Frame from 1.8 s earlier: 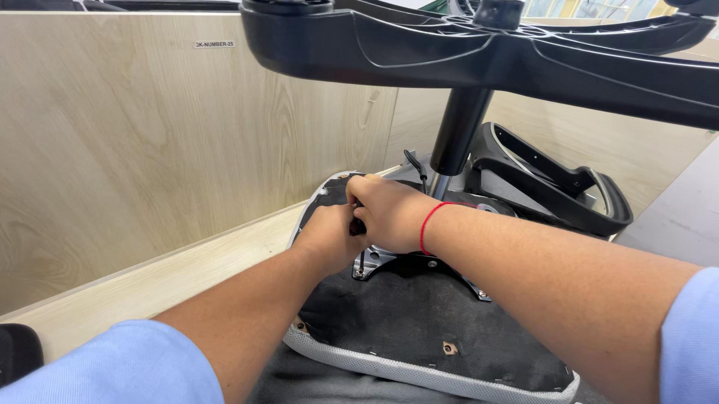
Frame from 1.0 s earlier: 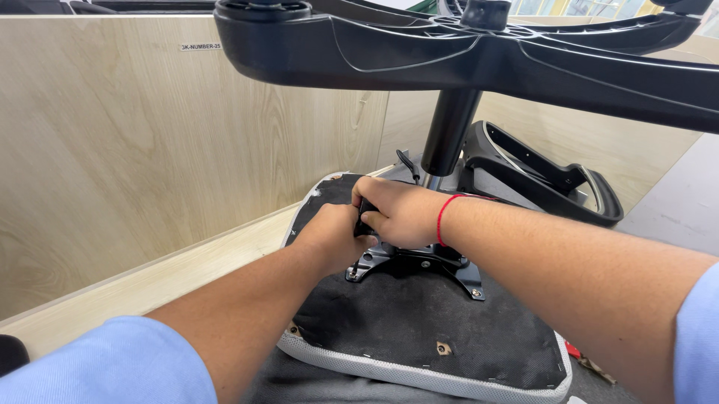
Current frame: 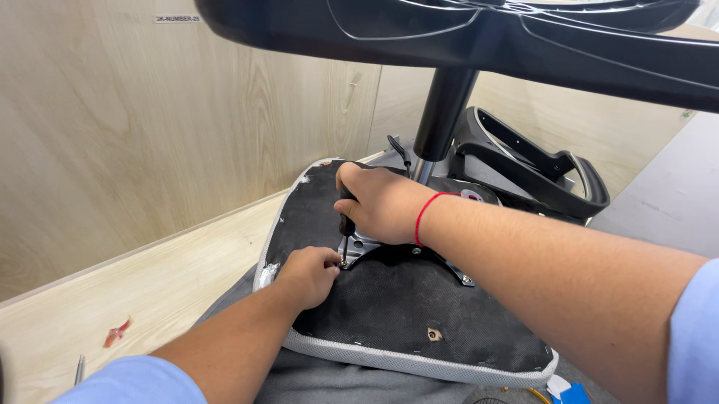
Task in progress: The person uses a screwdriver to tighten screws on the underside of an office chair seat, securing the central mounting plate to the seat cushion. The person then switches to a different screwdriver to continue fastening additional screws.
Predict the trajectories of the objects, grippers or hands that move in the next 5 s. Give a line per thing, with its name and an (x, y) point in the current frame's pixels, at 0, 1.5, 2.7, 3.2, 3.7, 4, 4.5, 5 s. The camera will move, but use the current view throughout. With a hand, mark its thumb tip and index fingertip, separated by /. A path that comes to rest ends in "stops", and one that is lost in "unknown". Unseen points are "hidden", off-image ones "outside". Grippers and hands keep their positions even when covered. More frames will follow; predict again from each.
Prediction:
left hand: (337, 270)/(340, 260) (355, 236)/(353, 227) (363, 232)/(349, 223) (357, 228)/(357, 209) (366, 229)/(346, 222) (363, 228)/(343, 219) (321, 266)/(339, 254) (323, 278)/(348, 259)
right hand: (338, 205)/(348, 192) (343, 205)/(344, 200) (346, 204)/(349, 198) (347, 204)/(362, 193) (341, 204)/(346, 185) (364, 200)/(345, 183) (371, 197)/(357, 179) (362, 199)/(351, 174)

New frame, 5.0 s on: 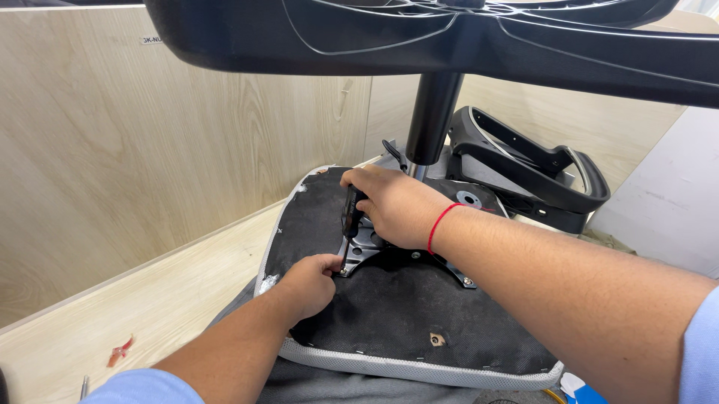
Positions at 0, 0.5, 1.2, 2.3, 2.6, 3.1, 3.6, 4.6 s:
left hand: (326, 287)/(351, 266) (335, 292)/(349, 268) (336, 296)/(348, 264) (353, 266)/(353, 253) (363, 242)/(348, 240) (364, 239)/(355, 238) (333, 289)/(340, 271) (370, 233)/(352, 238)
right hand: (360, 206)/(348, 182) (358, 209)/(342, 185) (362, 204)/(348, 181) (360, 199)/(336, 177) (349, 205)/(326, 192) (351, 199)/(360, 186) (348, 218)/(350, 200) (354, 214)/(352, 196)

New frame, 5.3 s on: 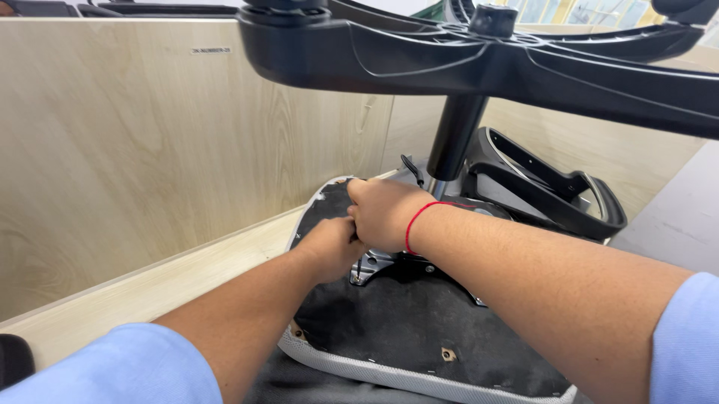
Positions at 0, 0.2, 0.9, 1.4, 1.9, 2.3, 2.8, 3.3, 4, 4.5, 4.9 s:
black-handled screwdriver: (357, 237) (368, 237) (365, 233) (370, 240) (394, 229) (353, 314) (370, 322) (374, 320) (377, 316) (371, 335) (416, 322)
left hand: (368, 245)/(356, 247) (366, 263)/(359, 252) (369, 245)/(361, 255) (357, 269)/(356, 257) (192, 321)/(193, 315) outside outside outside (295, 393)/(289, 396) (284, 312)/(287, 317) (306, 272)/(302, 279)
right hand: (352, 215)/(364, 210) (368, 218)/(377, 210) (367, 214)/(379, 203) (372, 227)/(387, 210) (417, 225)/(429, 217) (386, 317)/(384, 305) (407, 322)/(402, 321) (415, 318)/(409, 320) (420, 315)/(413, 316) (406, 361)/(401, 340) (462, 313)/(456, 336)

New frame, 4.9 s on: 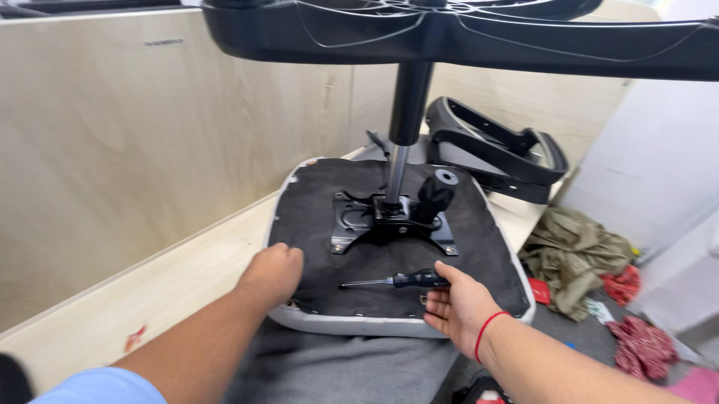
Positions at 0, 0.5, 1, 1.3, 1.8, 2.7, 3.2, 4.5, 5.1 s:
black-handled screwdriver: (399, 281) (452, 296) (442, 286) (430, 263) (450, 219) (435, 200) (430, 188) (436, 189) (407, 230)
left hand: (292, 250)/(291, 258) (270, 252)/(255, 270) (272, 267)/(252, 272) (300, 218)/(287, 239) (404, 130)/(367, 136) (403, 101)/(395, 124) (405, 94)/(377, 120) (323, 182)/(329, 192) (313, 221)/(312, 221)
right hand: (439, 266)/(436, 286) (503, 285)/(487, 307) (491, 272)/(477, 300) (479, 236)/(471, 253) (452, 180)/(450, 192) (442, 167)/(441, 163) (430, 154)/(429, 152) (432, 155)/(437, 157) (406, 207)/(412, 204)

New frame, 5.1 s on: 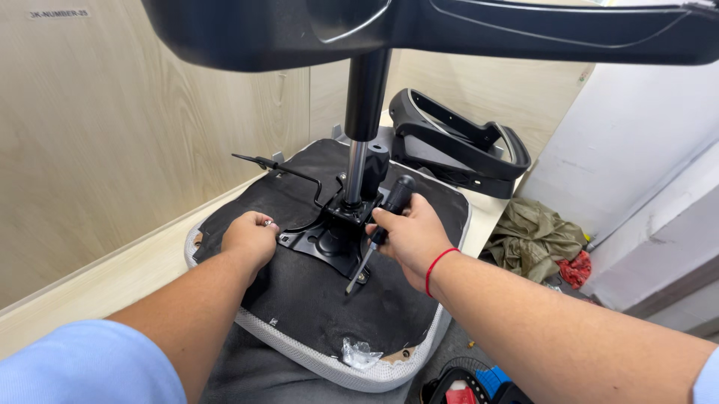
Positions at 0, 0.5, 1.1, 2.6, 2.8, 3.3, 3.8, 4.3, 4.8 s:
black-handled screwdriver: (379, 236) (374, 262) (371, 264) (370, 263) (366, 264) (355, 221) (328, 185) (323, 182) (321, 184)
small metal screw: (270, 224) (275, 231) (285, 234) stops
left hand: (275, 226)/(273, 226) (280, 232)/(277, 235) (282, 234)/(281, 238) (281, 241)/(278, 234) (287, 241)/(279, 230) (286, 237)/(292, 229) (286, 233)/(292, 228) (286, 236)/(284, 229) (286, 236)/(286, 228)
right hand: (377, 211)/(383, 207) (378, 234)/(378, 241) (378, 235)/(372, 244) (375, 235)/(372, 240) (372, 235)/(371, 239) (353, 198)/(359, 200) (328, 171)/(342, 162) (323, 173)/(338, 163) (319, 176)/(334, 165)

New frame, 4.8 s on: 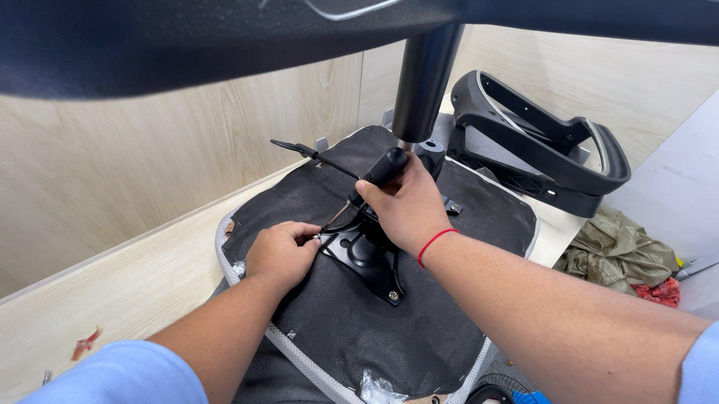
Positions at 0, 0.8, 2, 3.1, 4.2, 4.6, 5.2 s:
black-handled screwdriver: (361, 193) (345, 193) (317, 188) (321, 194) (331, 197) (321, 198) (314, 191)
right hand: (360, 184)/(378, 171) (341, 188)/(365, 180) (313, 153)/(301, 112) (316, 175)/(312, 165) (331, 168)/(338, 170) (323, 184)/(299, 169) (317, 172)/(304, 164)

